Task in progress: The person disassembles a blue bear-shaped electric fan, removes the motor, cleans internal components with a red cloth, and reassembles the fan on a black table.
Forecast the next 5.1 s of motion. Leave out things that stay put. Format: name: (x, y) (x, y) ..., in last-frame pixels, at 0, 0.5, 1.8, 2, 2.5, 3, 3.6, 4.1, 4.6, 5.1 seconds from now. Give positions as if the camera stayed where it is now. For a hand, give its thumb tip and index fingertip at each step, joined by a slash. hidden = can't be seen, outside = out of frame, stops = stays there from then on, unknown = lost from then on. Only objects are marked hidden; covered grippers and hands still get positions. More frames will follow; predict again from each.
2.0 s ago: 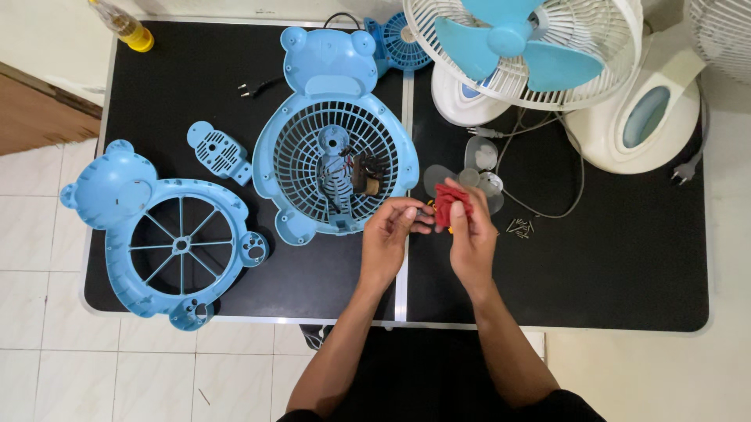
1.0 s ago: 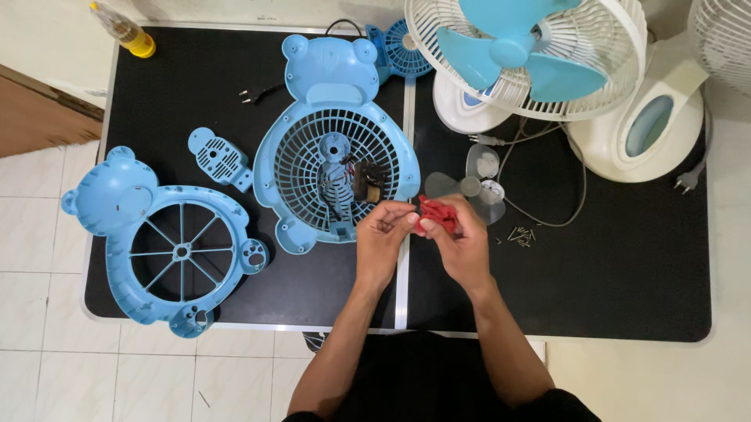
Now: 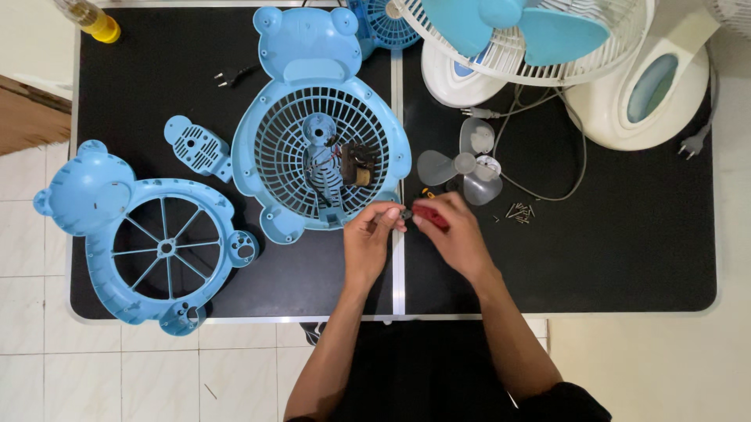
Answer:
red cloth: (429, 216) (426, 216) (430, 219) (430, 219) (430, 219) (446, 210) (433, 224) (433, 226) (455, 214) (431, 215)
small dark motor bracket: hidden hidden (454, 203) (449, 207) (420, 212) (413, 213) (418, 221) (419, 219) (416, 213) (412, 208)
motor rotor with metal shaft: (406, 215) (406, 233) hidden hidden hidden hidden hidden hidden hidden hidden
left hand: (396, 209)/(402, 208) (415, 228)/(418, 217) (413, 243)/(413, 232) (434, 248)/(429, 234) (412, 219)/(418, 199) (403, 215)/(418, 200) (421, 228)/(419, 210) (421, 226)/(421, 211) (403, 211)/(421, 202) (416, 217)/(416, 204)
right hand: (417, 221)/(419, 200) (430, 228)/(435, 201) (471, 201)/(461, 200) (462, 209)/(455, 207) (432, 230)/(441, 202) (441, 220)/(447, 204) (428, 226)/(426, 221) (431, 227)/(426, 221) (481, 210)/(464, 199) (419, 232)/(425, 208)

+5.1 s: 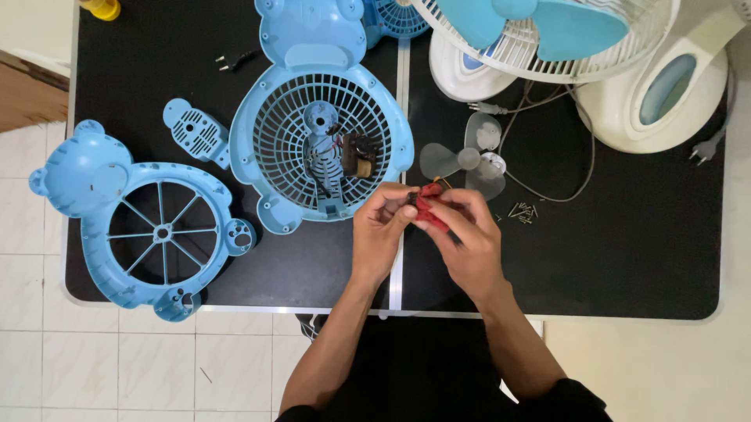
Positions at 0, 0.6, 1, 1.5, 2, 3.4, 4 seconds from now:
red cloth: (431, 207) (431, 212) (432, 212) (437, 219) (429, 211) (430, 217) (425, 222)

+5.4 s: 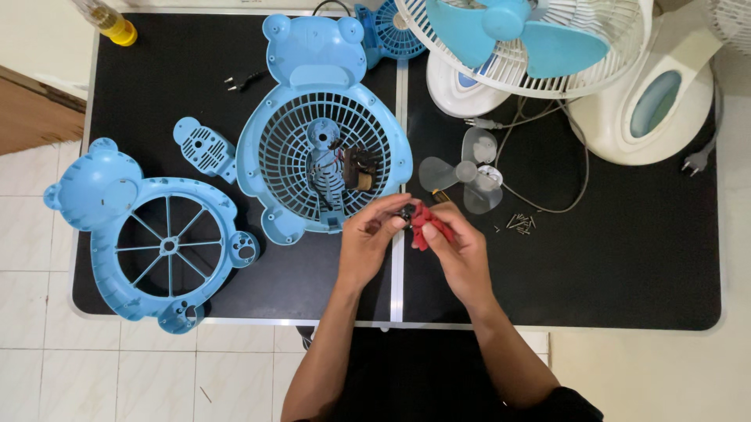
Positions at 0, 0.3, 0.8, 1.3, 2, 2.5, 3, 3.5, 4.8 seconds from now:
red cloth: (426, 225) (426, 226) (435, 220) (435, 224) (440, 221) (443, 208) (437, 220) (432, 222) (418, 226)
small dark motor bracket: (407, 215) (412, 218) (421, 223) (416, 224) (414, 227) (418, 220) (412, 224) hidden (405, 207)
left hand: (405, 219)/(408, 199) (412, 229)/(415, 213) (416, 230)/(418, 213) (423, 237)/(421, 211) (426, 237)/(422, 212) (424, 232)/(422, 209) (422, 234)/(422, 211) (410, 218)/(417, 199) (400, 213)/(401, 210)
right hand: (427, 228)/(419, 219) (423, 232)/(421, 213) (443, 215)/(430, 207) (431, 217)/(427, 205) (424, 220)/(424, 205) (456, 209)/(450, 189) (429, 214)/(427, 200) (427, 220)/(424, 199) (413, 225)/(413, 213)

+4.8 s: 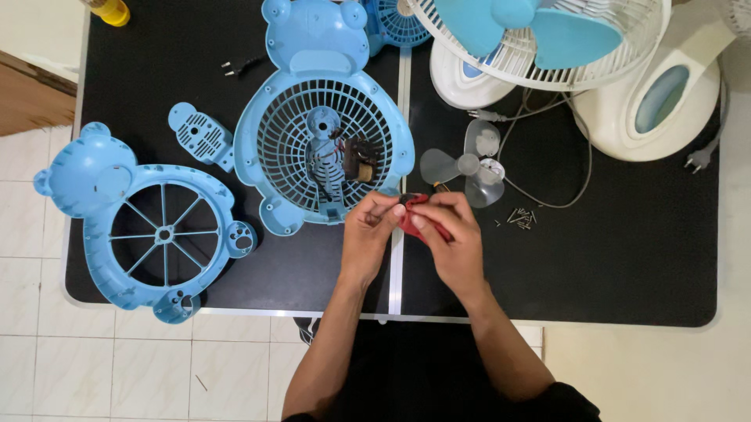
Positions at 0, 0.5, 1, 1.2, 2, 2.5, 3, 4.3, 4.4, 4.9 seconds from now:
red cloth: (420, 220) (425, 220) (424, 218) (425, 222) (429, 218) (430, 220) (451, 205) hidden hidden (433, 219)
small dark motor bracket: (407, 200) (409, 204) (410, 202) (410, 205) (407, 202) (402, 199) (387, 197) (381, 207) (384, 206) (392, 208)
motor rotor with metal shaft: hidden hidden hidden hidden hidden hidden hidden (409, 219) (408, 218) (430, 201)
left hand: (402, 206)/(403, 204) (407, 211)/(404, 208) (406, 210)/(405, 206) (406, 212)/(406, 207) (403, 208)/(403, 205) (394, 203)/(398, 200) (374, 199)/(392, 189) (379, 211)/(383, 202) (382, 211)/(382, 199) (389, 215)/(394, 197)
right hand: (415, 219)/(415, 207) (420, 223)/(419, 208) (420, 220)/(418, 204) (422, 223)/(419, 208) (423, 218)/(422, 205) (424, 216)/(422, 207) (446, 203)/(450, 190) (409, 228)/(408, 211) (408, 225)/(407, 211) (429, 209)/(433, 195)

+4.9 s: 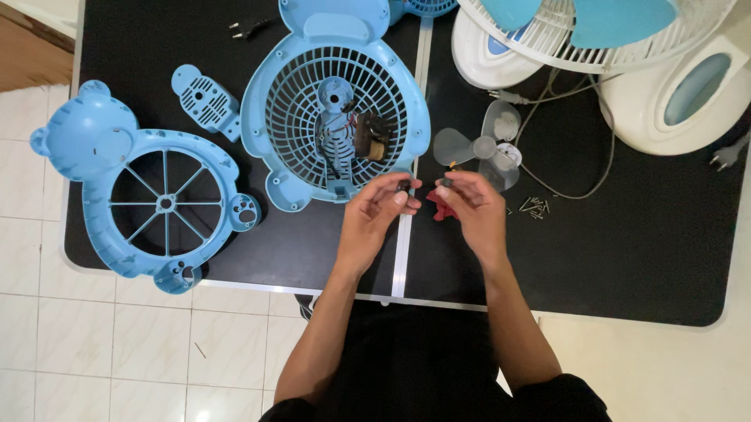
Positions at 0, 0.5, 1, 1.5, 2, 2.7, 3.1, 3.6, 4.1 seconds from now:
small dark motor bracket: (406, 189) (443, 211) (438, 212) (435, 209) stops
motor rotor with metal shaft: (444, 183) (468, 176) (467, 179) (453, 182) (440, 182) (399, 175) (370, 163) (375, 165) (375, 169)
left hand: (403, 196)/(408, 177) (448, 222)/(447, 197) (443, 220)/(440, 199) (439, 223)/(435, 197) (435, 219)/(433, 209) (387, 177)/(391, 168) (361, 158)/(367, 152) (364, 165)/(373, 157) (373, 169)/(380, 162)
right hand: (443, 191)/(447, 177) (470, 183)/(475, 170) (465, 188)/(474, 176) (450, 191)/(456, 177) (443, 189)/(446, 178) (405, 186)/(407, 175) (445, 156)/(446, 148) (434, 197)/(440, 188) (433, 212)/(443, 198)

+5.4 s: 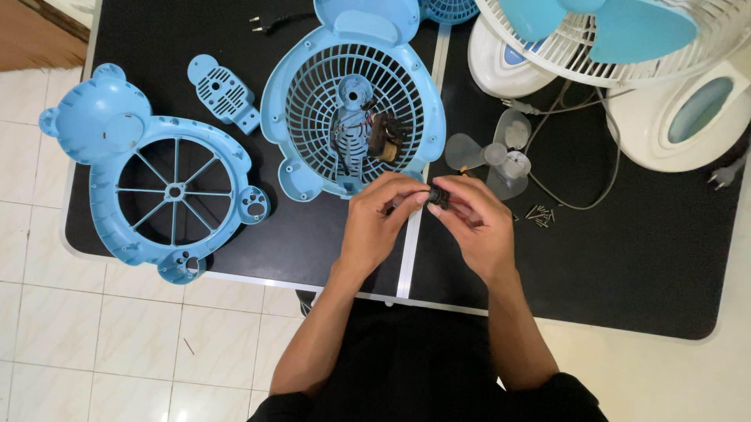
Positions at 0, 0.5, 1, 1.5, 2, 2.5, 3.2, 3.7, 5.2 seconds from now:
small dark motor bracket: (438, 197) (440, 197) (447, 193) (438, 199) (441, 198) (441, 200) (442, 199) (444, 203) (420, 169)
motor rotor with metal shaft: (420, 196) (426, 198) (427, 195) (425, 197) (428, 199) hidden hidden hidden (405, 172)
left hand: (423, 196)/(425, 187) (420, 198)/(429, 188) (423, 201)/(429, 184) (425, 204)/(427, 188) (425, 203)/(427, 185) (427, 205)/(429, 191) (427, 205)/(432, 190) (430, 209)/(432, 195) (417, 186)/(413, 150)
right hand: (433, 208)/(439, 179) (438, 210)/(445, 182) (449, 205)/(456, 182) (438, 214)/(448, 189) (439, 211)/(450, 187) (439, 213)/(449, 190) (444, 209)/(446, 188) (441, 214)/(449, 194) (433, 174)/(426, 166)

